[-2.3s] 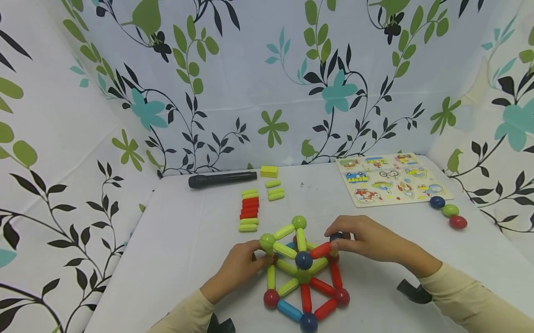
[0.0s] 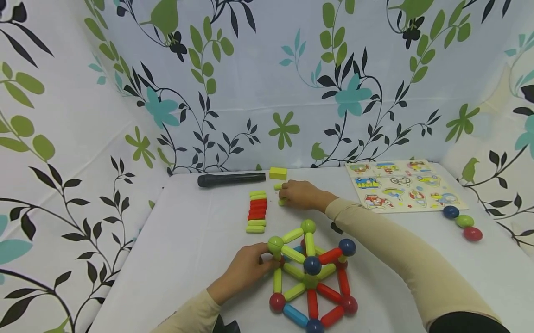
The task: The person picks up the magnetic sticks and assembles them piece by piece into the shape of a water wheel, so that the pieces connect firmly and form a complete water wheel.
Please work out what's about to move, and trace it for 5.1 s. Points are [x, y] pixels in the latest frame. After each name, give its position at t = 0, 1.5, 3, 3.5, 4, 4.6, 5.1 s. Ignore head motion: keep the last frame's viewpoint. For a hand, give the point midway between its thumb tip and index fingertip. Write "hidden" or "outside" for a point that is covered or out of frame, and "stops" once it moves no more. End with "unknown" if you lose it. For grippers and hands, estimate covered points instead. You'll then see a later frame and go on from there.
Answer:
lime green magnetic stick: [282, 202] [327, 234] [326, 234] [304, 229] [293, 231] stops
left hand: [276, 259] [277, 260] [275, 262] [275, 285] [278, 294] [273, 259] [272, 257]
right hand: [279, 202] [319, 231] [351, 302] [345, 271] [337, 250] [297, 190] [283, 196]

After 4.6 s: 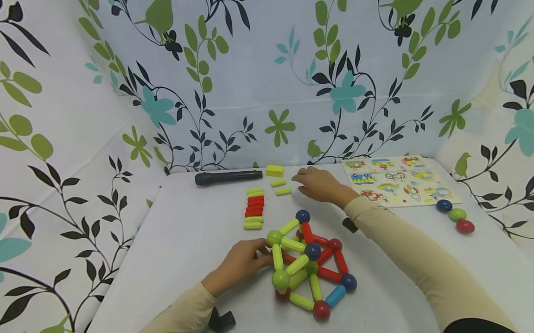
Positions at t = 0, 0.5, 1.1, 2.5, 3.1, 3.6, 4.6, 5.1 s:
lime green magnetic stick: [283, 191] [280, 193] [309, 198] [335, 236] stops
lime green magnetic stick: [278, 183] [278, 183] [278, 183] [278, 183] [281, 189] [310, 183] [329, 242] [329, 242]
right hand: [293, 186] [279, 193] [304, 203] [292, 189] [278, 190] [305, 190] [342, 218] unknown

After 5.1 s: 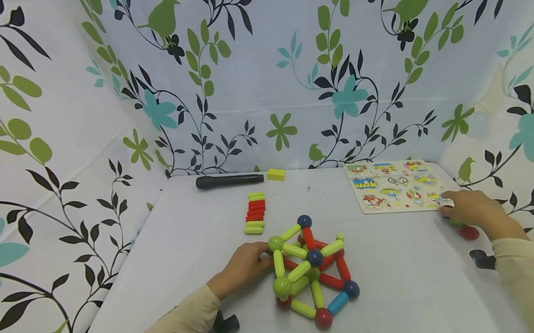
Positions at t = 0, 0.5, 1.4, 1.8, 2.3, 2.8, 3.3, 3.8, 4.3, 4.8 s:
left hand: [271, 256] [271, 256] [271, 257] [270, 256] [270, 256] [271, 257] [270, 256] [269, 256] [251, 231] [252, 230]

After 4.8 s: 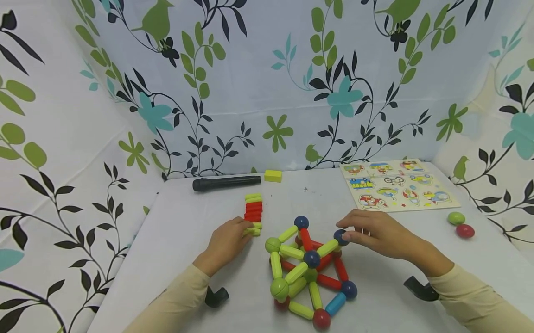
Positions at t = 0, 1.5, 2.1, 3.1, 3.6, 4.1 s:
lime green magnetic stick: [254, 232] [254, 232] [255, 238] [312, 213] [327, 227] [326, 228]
left hand: [249, 232] [245, 233] [244, 237] [304, 214] [317, 227] [316, 230]

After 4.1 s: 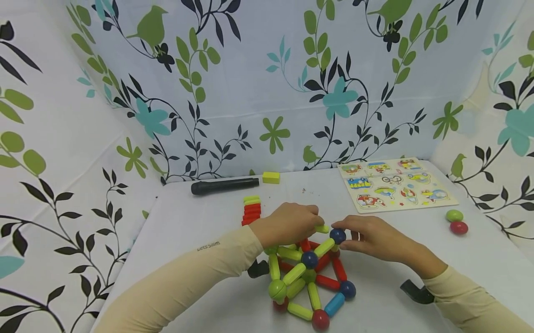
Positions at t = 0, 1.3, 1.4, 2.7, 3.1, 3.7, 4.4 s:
lime green magnetic stick: [285, 235] [285, 235] [285, 235] [279, 255] [292, 276] stops
lime green magnetic stick: [324, 248] [324, 248] [324, 248] [310, 233] [299, 238] stops
dark blue magnetic ball: [338, 236] [336, 233] [336, 233] [306, 217] [285, 226] [284, 226] [280, 228]
lime green magnetic stick: [323, 228] [317, 228] [317, 228] [292, 226] [281, 243] stops
left hand: [313, 231] [261, 239] [261, 241] [272, 289] [286, 318] [269, 263] [272, 282]
right hand: [331, 237] [339, 240] [339, 241] [335, 247] [319, 230] [356, 291] [340, 287]

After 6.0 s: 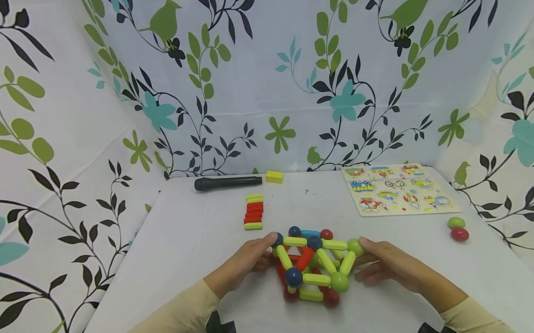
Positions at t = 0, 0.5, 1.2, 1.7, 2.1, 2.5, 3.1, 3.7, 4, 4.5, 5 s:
magnetic stick-and-ball wheel structure: [315, 265] [315, 265] [316, 253] stops
lime green magnetic stick: [317, 278] [317, 279] [320, 286] [317, 292] [314, 288] stops
lime green magnetic stick: [295, 241] [295, 241] [296, 244] [296, 265] [295, 274] stops
dark blue magnetic ball: [276, 240] [276, 240] [276, 244] [274, 265] [274, 274] stops
lime green magnetic stick: [285, 257] [285, 258] [286, 266] [286, 280] stops
left hand: [271, 239] [272, 238] [270, 236] [271, 245] [272, 253] [272, 254] [264, 252] [247, 229] [246, 231] [247, 233] [257, 229]
right hand: [349, 245] [349, 245] [352, 235] [351, 244] [351, 249] [350, 249] [351, 250] [356, 241] stops

